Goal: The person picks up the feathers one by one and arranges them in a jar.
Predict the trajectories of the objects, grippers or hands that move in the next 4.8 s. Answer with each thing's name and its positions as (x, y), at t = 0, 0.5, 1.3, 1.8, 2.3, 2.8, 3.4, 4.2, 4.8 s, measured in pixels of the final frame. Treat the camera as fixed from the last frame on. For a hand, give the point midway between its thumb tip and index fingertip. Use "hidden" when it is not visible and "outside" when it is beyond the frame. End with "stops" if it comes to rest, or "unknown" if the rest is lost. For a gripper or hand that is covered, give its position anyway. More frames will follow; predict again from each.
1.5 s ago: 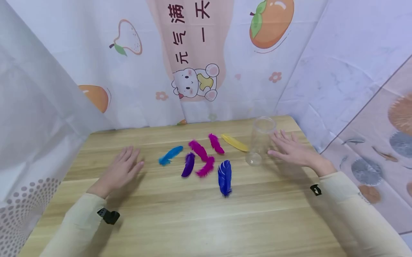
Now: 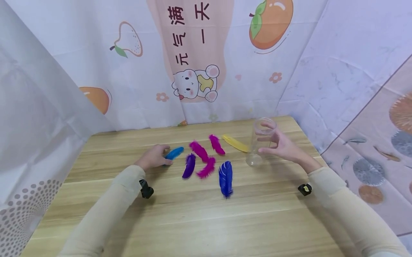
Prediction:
left hand: (169, 156) (169, 160) (170, 160) (169, 160) (169, 159) (166, 158) (171, 153) (174, 152) (177, 152)

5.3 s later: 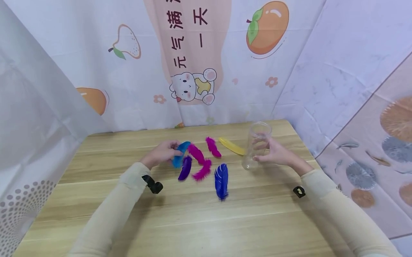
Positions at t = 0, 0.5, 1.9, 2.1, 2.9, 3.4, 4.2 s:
light blue feather: (180, 153) (194, 150) (222, 145) (225, 143) (240, 137) (252, 125) (262, 112)
left hand: (181, 152) (195, 147) (224, 141) (227, 139) (241, 131) (253, 119) (264, 104)

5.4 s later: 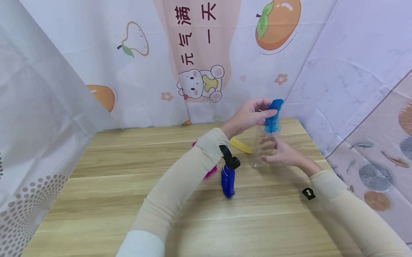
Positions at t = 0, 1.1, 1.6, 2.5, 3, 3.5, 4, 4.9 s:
light blue feather: (273, 117) (272, 124) (271, 127) (257, 156) stops
left hand: (277, 110) (275, 116) (275, 118) (273, 118) (269, 116) (261, 119) (253, 124) (234, 135)

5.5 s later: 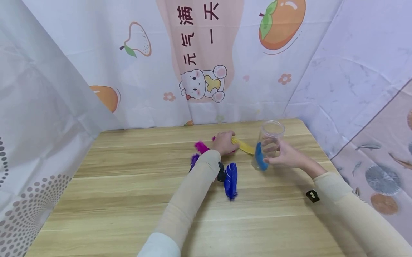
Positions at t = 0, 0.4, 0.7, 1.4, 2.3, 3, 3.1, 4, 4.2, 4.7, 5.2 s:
yellow feather: (242, 145) (243, 145) (242, 145) (244, 145) (247, 140) (241, 137) (240, 136) (237, 134) (236, 134) (237, 132) (238, 130)
left hand: (236, 140) (235, 140) (235, 142) (237, 144) (239, 144) (237, 143) (237, 143) (235, 133) (235, 132) stops

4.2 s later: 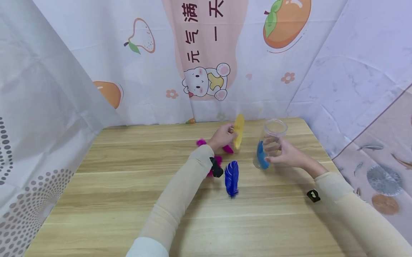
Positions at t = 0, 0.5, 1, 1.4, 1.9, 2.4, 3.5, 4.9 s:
yellow feather: (239, 132) (240, 131) (241, 129) (241, 128) (241, 129) (242, 127) (248, 117) (269, 108)
left hand: (238, 131) (239, 130) (240, 129) (241, 127) (242, 127) (243, 126) (249, 114) (271, 106)

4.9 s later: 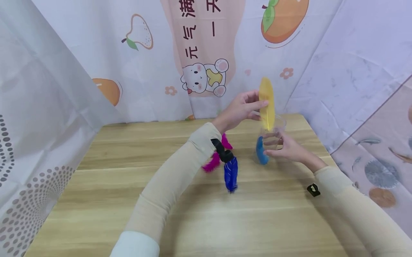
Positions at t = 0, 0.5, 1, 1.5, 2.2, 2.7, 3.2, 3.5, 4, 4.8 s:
yellow feather: (267, 104) (268, 100) (272, 102) (274, 101) (278, 108) (279, 111) (262, 146) stops
left hand: (269, 101) (270, 97) (274, 98) (277, 96) (281, 105) (282, 108) (282, 109) (281, 108) (271, 106) (240, 115)

